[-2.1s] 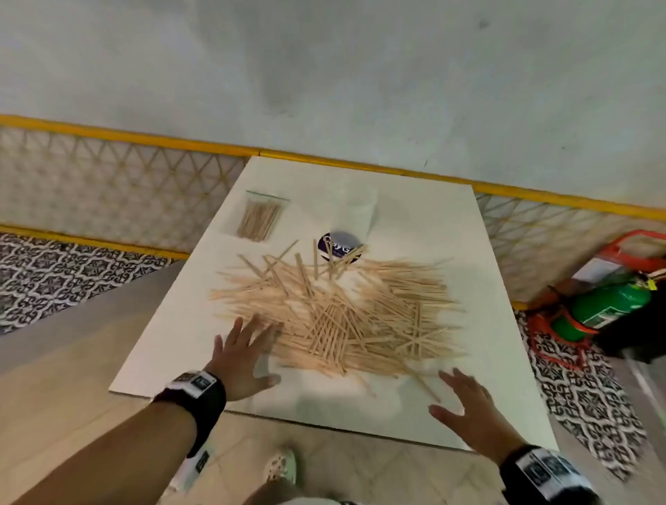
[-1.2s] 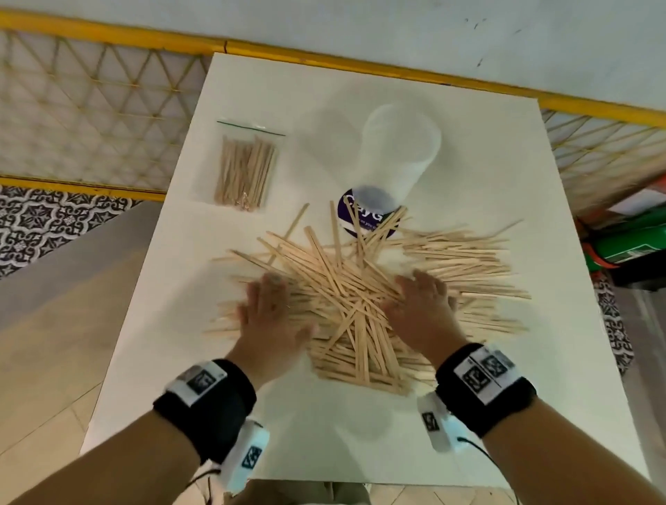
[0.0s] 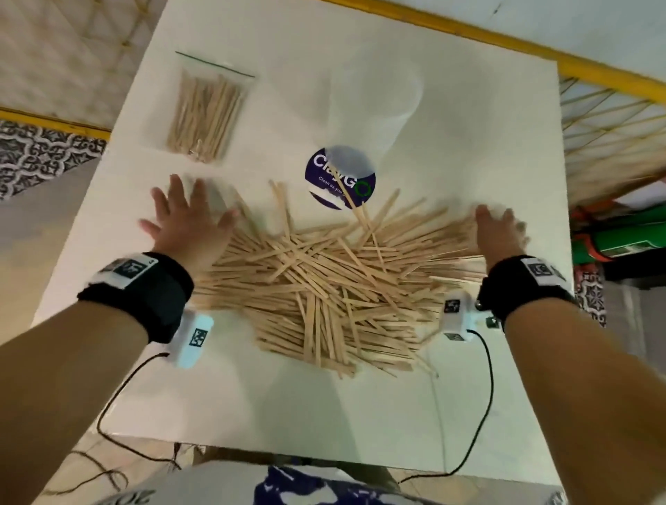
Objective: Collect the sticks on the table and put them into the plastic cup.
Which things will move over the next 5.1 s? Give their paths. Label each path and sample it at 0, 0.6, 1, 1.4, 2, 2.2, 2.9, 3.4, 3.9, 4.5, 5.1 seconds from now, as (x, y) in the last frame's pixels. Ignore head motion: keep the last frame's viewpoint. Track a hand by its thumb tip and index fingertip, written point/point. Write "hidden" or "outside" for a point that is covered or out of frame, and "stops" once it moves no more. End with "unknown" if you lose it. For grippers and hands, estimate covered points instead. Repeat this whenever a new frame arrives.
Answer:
pile of wooden sticks: (338, 286) (324, 291) (323, 313) (327, 313) (308, 310) (303, 305) (304, 311) (304, 311) (304, 311) (304, 311) (333, 308)
bundle of wooden sticks: hidden hidden hidden hidden hidden hidden (380, 172) (353, 176) (373, 165) (327, 161) (431, 54)
left hand: (237, 210)/(202, 181) (273, 257)/(262, 215) (323, 243)/(342, 211) (257, 301)/(268, 245) (248, 299)/(252, 212) (228, 273)/(225, 225) (231, 208)/(231, 207) (326, 218)/(326, 229) (339, 239)/(335, 228) (279, 190)/(305, 186) (323, 246)/(315, 219)
right hand: (478, 208)/(506, 210) (367, 216)/(393, 194) (343, 264)/(338, 240) (403, 318)/(396, 250) (344, 283)/(341, 234) (339, 286)/(341, 246) (366, 197)/(366, 188) (324, 160)/(323, 179) (324, 178)/(332, 176) (262, 153)/(288, 145) (387, 50)/(404, 56)

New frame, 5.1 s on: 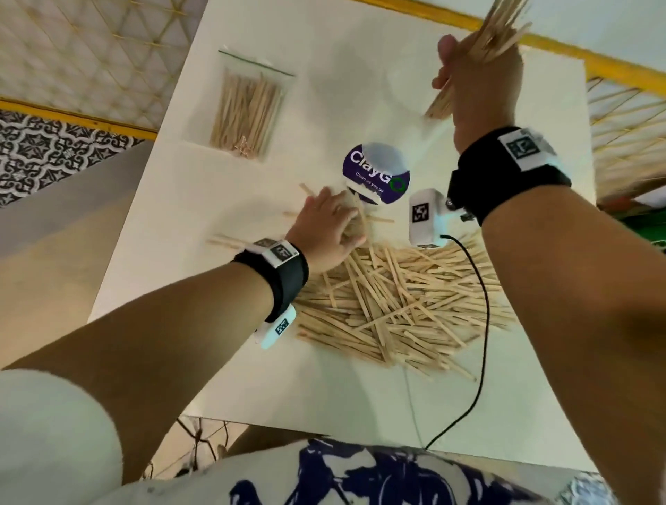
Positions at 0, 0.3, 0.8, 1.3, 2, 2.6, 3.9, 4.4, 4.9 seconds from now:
bundle of wooden sticks: (479, 54) (398, 138) (398, 138) (398, 138) (398, 138) (398, 138) hidden hidden hidden
bundle of wooden sticks: hidden hidden hidden hidden (396, 175) (376, 182) (463, 65) (382, 168) (415, 106)
left hand: (363, 239)/(352, 213) (323, 295)/(323, 223) (289, 267)/(292, 230) (284, 269)/(280, 230) (314, 213)/(311, 228) (383, 202)/(354, 166) (309, 170)/(351, 201) (356, 200)/(380, 209) (359, 176)/(357, 140)
right hand: (444, 51)/(460, 56) (484, 84)/(505, 80) (422, 274)/(416, 242) (411, 266)/(408, 252) (391, 198)/(401, 208) (366, 204)/(361, 206) (442, 17)/(429, 65) (357, 150)/(360, 150) outside

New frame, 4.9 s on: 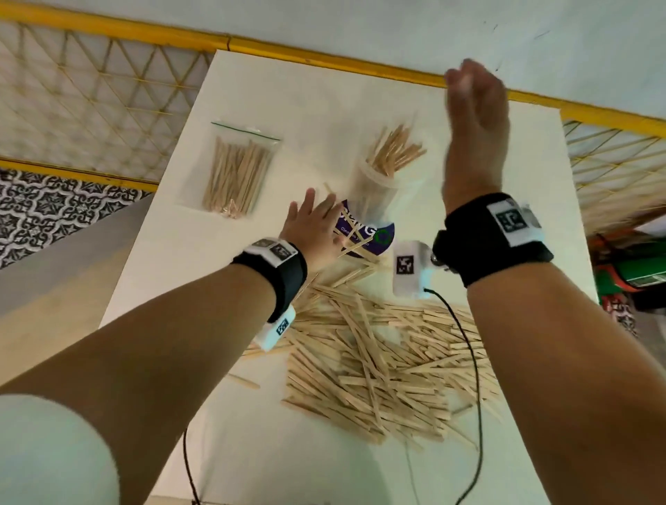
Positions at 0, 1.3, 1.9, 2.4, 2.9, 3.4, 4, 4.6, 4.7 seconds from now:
bundle of wooden sticks: hidden (407, 246) (378, 201) (402, 198) (408, 187) (402, 159) (413, 117) (392, 167) (392, 167)
left hand: (342, 232)/(339, 198) (294, 283)/(287, 275) (369, 264)/(377, 266) (389, 292)/(353, 233) (381, 288)/(375, 279) (311, 228)/(352, 243) (343, 237)/(337, 222) (365, 297)/(353, 268) (368, 319)/(360, 290)
right hand: (447, 80)/(454, 79) (437, 287)/(429, 281) (357, 230)/(365, 248) (391, 199)/(390, 198) (370, 201)/(373, 209) (357, 148)/(363, 163) (404, 62)/(409, 70) (430, 283)/(447, 266) (401, 297)/(419, 271)

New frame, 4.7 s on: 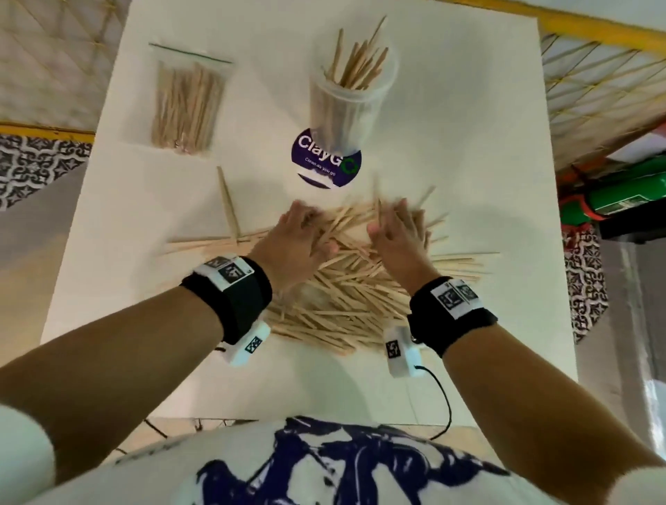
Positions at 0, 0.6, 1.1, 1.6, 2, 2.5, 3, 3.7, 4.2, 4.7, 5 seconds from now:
pile of wooden sticks: (341, 281) (309, 274) (314, 235) (335, 236) (334, 239) (334, 239) (334, 239) (334, 239) (334, 239) (356, 232) (337, 246)
bundle of wooden sticks: hidden hidden hidden (360, 189) (340, 171) (331, 172) (323, 136) (332, 141) (348, 81) (348, 81) hidden
left hand: (335, 246)/(327, 220) (264, 365)/(253, 262) (270, 256)/(260, 230) (243, 227)/(232, 218) (306, 216)/(308, 223) (330, 184)/(317, 183) (324, 139)/(313, 151) (300, 171)/(328, 181) (264, 170)/(236, 155) (330, 255)/(312, 211) (201, 351)/(181, 251)
right hand: (368, 223)/(387, 199) (322, 319)/(334, 244) (359, 254)/(351, 223) (392, 211)/(383, 206) (322, 194)/(333, 205) (319, 187)/(319, 190) (310, 173)/(306, 179) (293, 138)/(297, 141) outside (396, 194)/(404, 189) (438, 228)/(453, 212)

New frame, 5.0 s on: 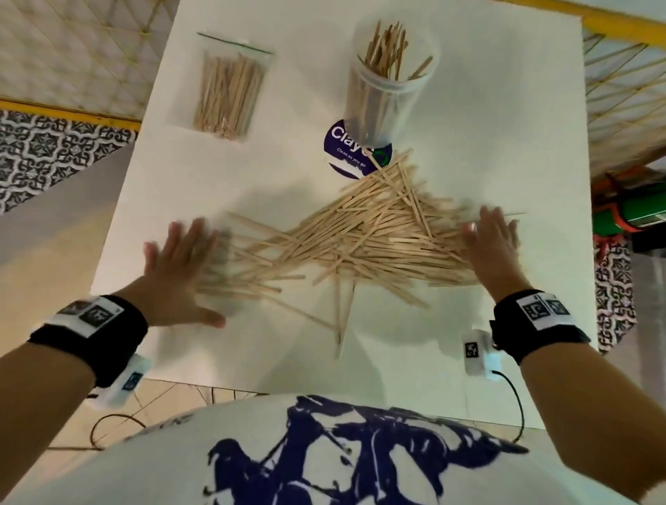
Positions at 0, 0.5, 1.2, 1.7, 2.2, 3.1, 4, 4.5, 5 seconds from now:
pile of wooden sticks: (364, 234) (355, 232) (363, 220) (368, 227) (368, 227) (368, 227) (368, 227) (373, 224) (371, 238)
bundle of wooden sticks: hidden hidden hidden (406, 106) (397, 112) (452, 50) outside (380, 81) hidden
left hand: (231, 323)/(217, 229) (342, 268)/(303, 199) (293, 223)/(285, 215) (279, 168)/(283, 173) (372, 173)/(376, 180) (311, 120)/(334, 146) (316, 155)/(317, 164) (355, 205)/(342, 171) (340, 316)/(347, 237)
right hand: (466, 223)/(481, 209) (356, 297)/(387, 218) (396, 223)/(385, 205) (389, 137)/(390, 142) (374, 109)/(372, 135) (417, 44)/(415, 39) outside (381, 173)/(380, 167) (334, 353)/(346, 264)

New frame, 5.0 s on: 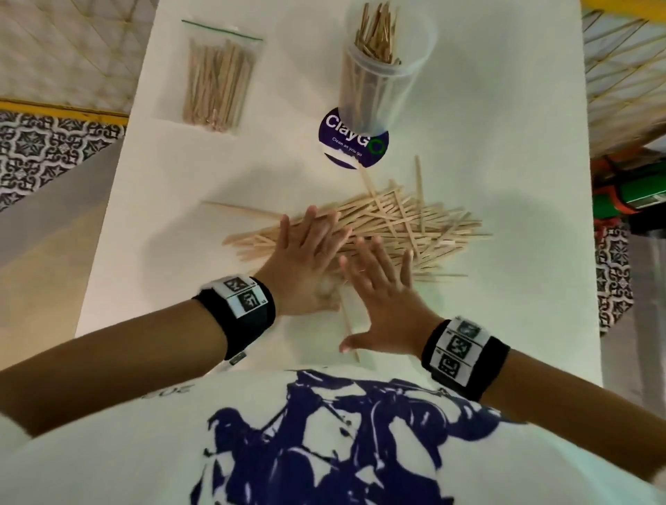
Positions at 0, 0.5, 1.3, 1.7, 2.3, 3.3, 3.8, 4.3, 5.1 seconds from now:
pile of wooden sticks: (369, 229) (364, 210) (365, 219) (371, 212) (371, 212) (371, 212) (371, 212) (367, 199) (355, 229)
bundle of wooden sticks: hidden hidden (384, 186) (399, 177) (367, 199) (371, 97) (373, 59) stops
left hand: (341, 309)/(346, 229) (308, 243)/(298, 195) (293, 205)/(284, 190) (295, 197)/(295, 202) (362, 223)/(355, 240) (349, 130)/(372, 127) (330, 123)/(322, 111) (342, 203)/(334, 175) (329, 322)/(309, 228)
right hand: (336, 346)/(346, 256) (401, 227)/(404, 165) (418, 196)/(410, 185) (400, 197)/(398, 195) (352, 192)/(354, 207) (327, 64)/(342, 93) outside (371, 180)/(374, 165) (390, 323)/(402, 228)

